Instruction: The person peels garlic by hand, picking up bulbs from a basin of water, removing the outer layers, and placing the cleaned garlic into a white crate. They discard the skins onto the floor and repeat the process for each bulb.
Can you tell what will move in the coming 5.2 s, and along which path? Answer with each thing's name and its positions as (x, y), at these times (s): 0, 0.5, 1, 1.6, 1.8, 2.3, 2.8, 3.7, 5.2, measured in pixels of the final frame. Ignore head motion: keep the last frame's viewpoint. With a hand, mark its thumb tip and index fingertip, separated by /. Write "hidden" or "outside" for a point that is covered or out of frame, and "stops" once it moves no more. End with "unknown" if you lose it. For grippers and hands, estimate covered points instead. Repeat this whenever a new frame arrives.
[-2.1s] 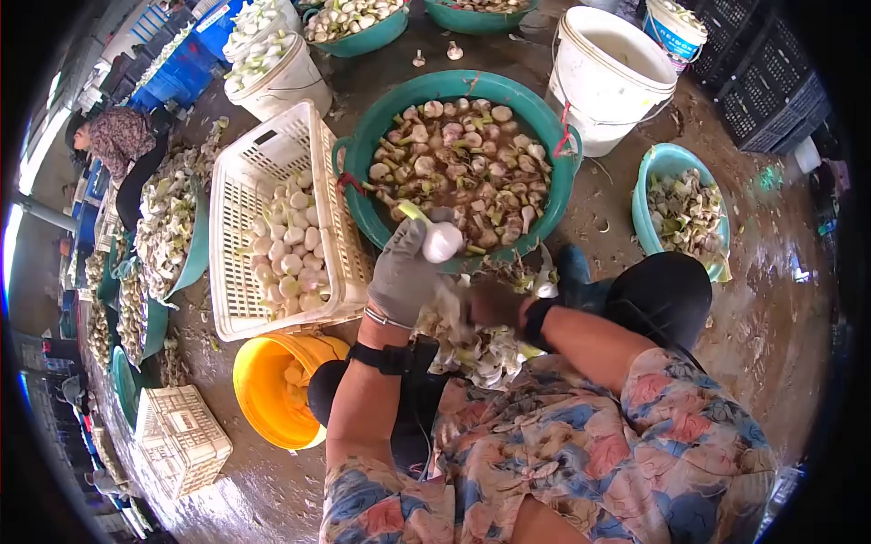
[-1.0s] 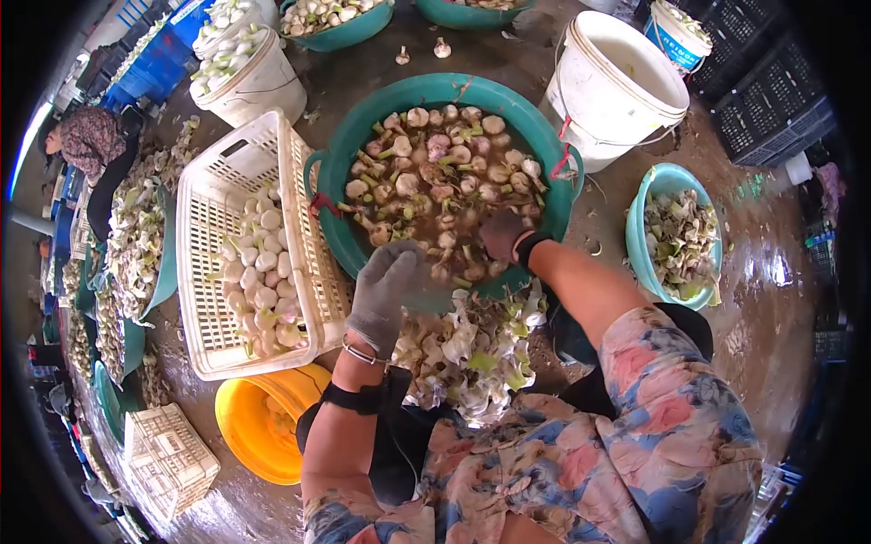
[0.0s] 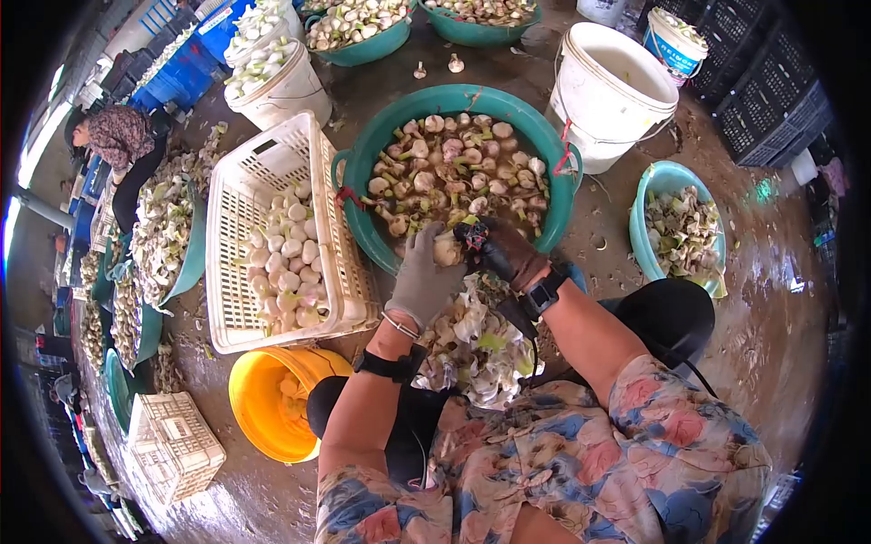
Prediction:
garlic bulb: (448, 249) (444, 269) (444, 270) (458, 250) (453, 269) (421, 248) hidden hidden hidden
left hand: (460, 268)/(438, 224) (463, 295)/(448, 249) (428, 248)/(457, 256) (452, 247)/(440, 233) (445, 254)/(452, 247) (386, 233)/(415, 222) (326, 212)/(347, 207) (449, 261)/(430, 227) (400, 230)/(426, 223)
right hand: (462, 243)/(455, 235) (474, 267)/(464, 265) (477, 276)/(468, 259) (472, 266)/(461, 258) (480, 269)/(474, 262) (455, 321)/(444, 318) (484, 229)/(487, 229) (459, 235)/(453, 239) (455, 285)/(448, 272)

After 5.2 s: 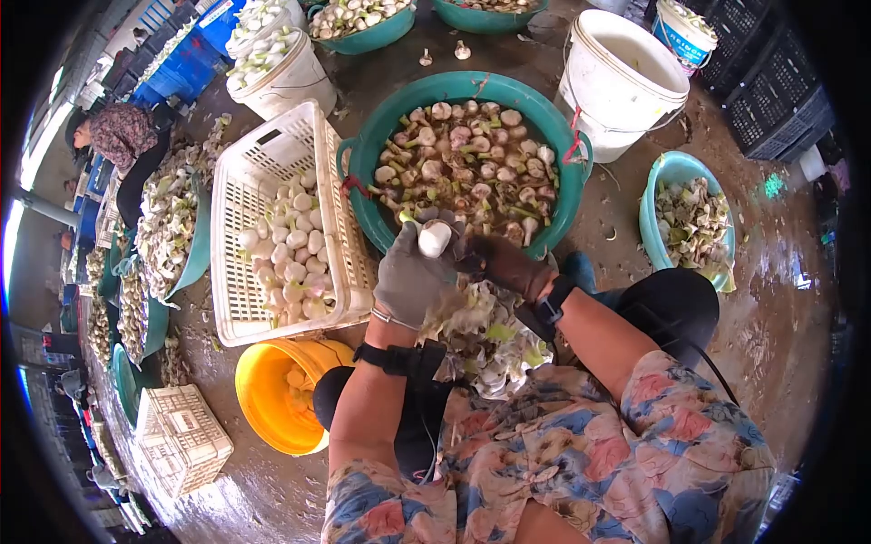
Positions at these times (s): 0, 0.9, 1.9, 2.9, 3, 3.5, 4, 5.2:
garlic bulb: hidden hidden (418, 238) (259, 211) (253, 217) hidden hidden hidden
garlic bulb: hidden hidden hidden hidden hidden (433, 192) (429, 223) (430, 229)
left hand: (407, 221)/(434, 213) (329, 199)/(344, 194) (405, 225)/(420, 221) (232, 234)/(268, 201) (255, 229)/(289, 214) (394, 192)/(386, 183) (441, 239)/(416, 200) (431, 229)/(417, 216)
right hand: (463, 276)/(456, 263) (440, 179)/(441, 172) (449, 232)/(440, 215) (415, 281)/(405, 265) (427, 229)/(417, 211) (453, 171)/(454, 175) (442, 215)/(434, 211) (449, 258)/(442, 236)

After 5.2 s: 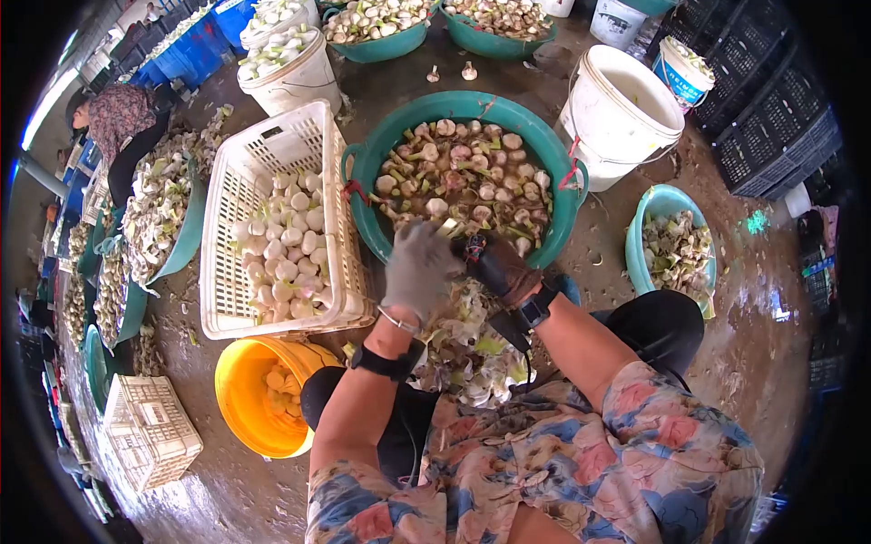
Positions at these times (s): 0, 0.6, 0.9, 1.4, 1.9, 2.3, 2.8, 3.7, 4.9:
garlic bulb: (438, 237) (394, 219) (280, 219) hidden hidden hidden hidden hidden hidden
garlic bulb: hidden hidden hidden (417, 214) (438, 237) (424, 230) (415, 226) hidden hidden
left hand: (441, 236)/(428, 223) (365, 203)/(394, 194) (254, 223)/(295, 209) (428, 226)/(399, 189) (446, 256)/(427, 218) (422, 225)/(437, 224) (412, 226)/(412, 221) (341, 193)/(347, 188) (418, 218)/(424, 213)
right hand: (454, 266)/(449, 244) (425, 320)/(418, 311) (426, 240)/(427, 230) (439, 191)/(433, 196) (447, 230)/(439, 227) (455, 228)/(445, 224) (443, 238)/(430, 237) (391, 217)/(395, 213) (449, 224)/(442, 220)

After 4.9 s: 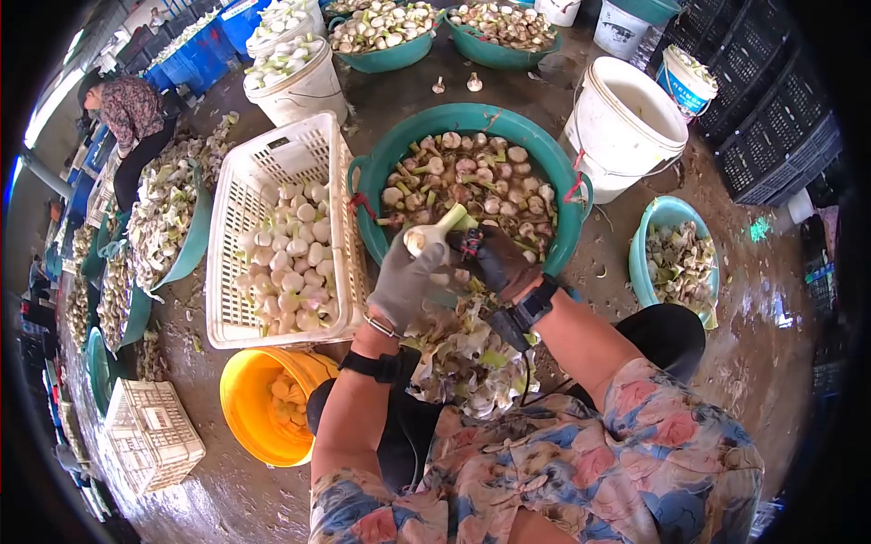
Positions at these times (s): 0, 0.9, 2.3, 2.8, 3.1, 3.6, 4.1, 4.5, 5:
garlic bulb: (425, 241) (399, 232) hidden hidden hidden hidden hidden hidden hidden
purple-tinged garlic bulb: hidden hidden (426, 212) (439, 234) (439, 229) (449, 241) (451, 242) (433, 239) (434, 225)
left hand: (426, 236)/(432, 230) (403, 226)/(401, 214) (440, 223)/(407, 191) (452, 237)/(437, 215) (440, 224)/(451, 222) (446, 242)/(441, 231) (422, 225)/(447, 218) (419, 228)/(429, 224) (407, 220)/(412, 215)
right hand: (456, 241)/(449, 237) (453, 330)/(438, 314) (443, 203)/(437, 203) (463, 234)/(456, 228) (465, 243)/(455, 229) (466, 249)/(456, 243) (471, 331)/(467, 319) (457, 256)/(446, 242) (514, 212)/(503, 214)

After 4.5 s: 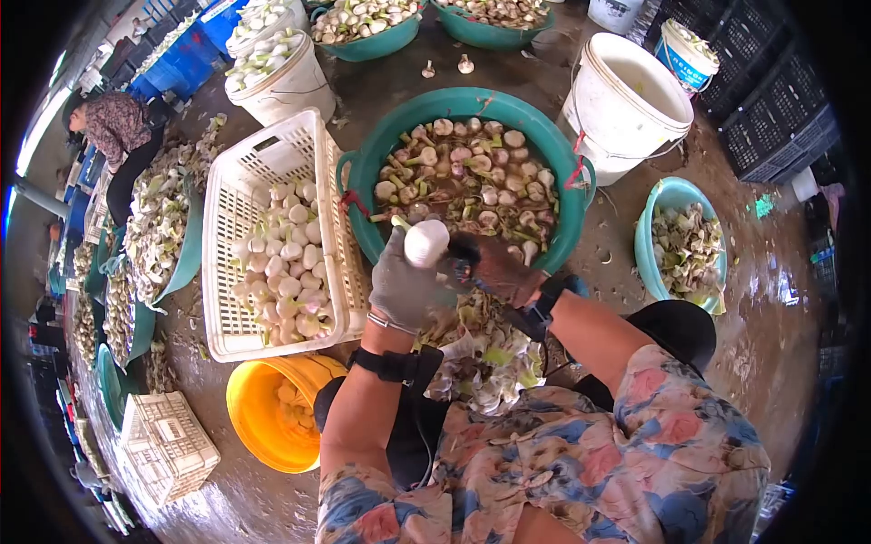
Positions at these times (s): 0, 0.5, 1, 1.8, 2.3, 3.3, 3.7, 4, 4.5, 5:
purple-tinged garlic bulb: (426, 242) (426, 228) (534, 116) hidden hidden hidden hidden hidden hidden hidden
garlic bulb: hidden hidden hidden (428, 207) (443, 236) (423, 257) (272, 232) hidden hidden hidden
garlic bulb: hidden hidden hidden hidden hidden hidden hidden hidden (502, 209) (452, 248)
left hand: (410, 232)/(421, 225) (397, 225)/(401, 219) (431, 227)/(434, 222) (443, 220)/(411, 185) (460, 245)/(443, 224) (392, 236)/(415, 221) (246, 246)/(287, 224) (330, 201)/(346, 195) (437, 212)/(441, 211) (469, 260)/(439, 231)
right hand: (451, 262)/(440, 246) (512, 208)/(500, 210) (553, 117)/(529, 111) (447, 194)/(440, 196) (468, 233)/(457, 230) (440, 306)/(437, 297) (469, 224)/(468, 214) (510, 186)/(518, 183) (503, 201)/(513, 189) (461, 234)/(454, 235)

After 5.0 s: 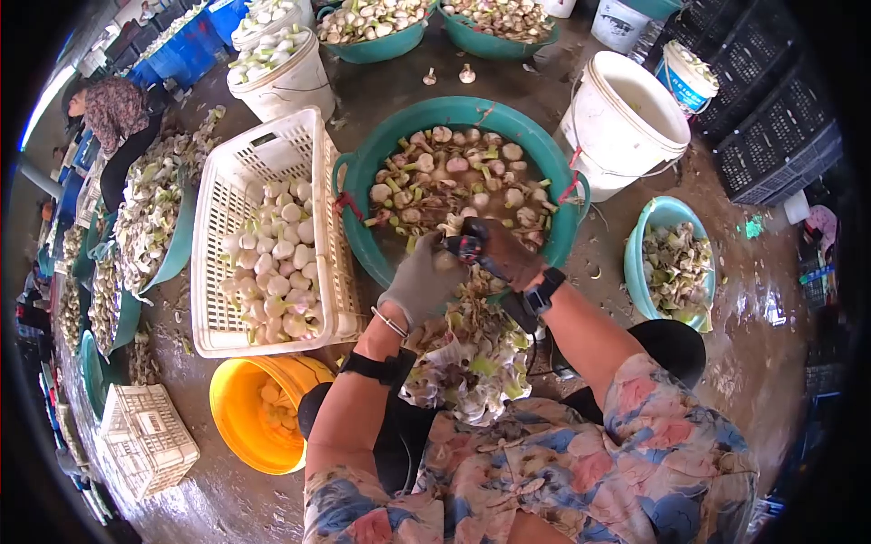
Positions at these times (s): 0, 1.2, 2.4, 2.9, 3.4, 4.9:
garlic bulb: (446, 256) (428, 248) (382, 234) (277, 211) hidden hidden
garlic bulb: hidden hidden hidden (472, 211) (474, 203) (432, 258)
left hand: (462, 268)/(434, 238) (446, 255)/(428, 229) (376, 230)/(384, 215) (259, 224)/(284, 211) (441, 220)/(424, 199) (437, 255)/(423, 240)
right hand: (456, 242)/(449, 242) (466, 246)/(454, 239) (422, 294)/(412, 273) (478, 215)/(479, 201) (493, 189)/(488, 196) (451, 258)/(438, 254)

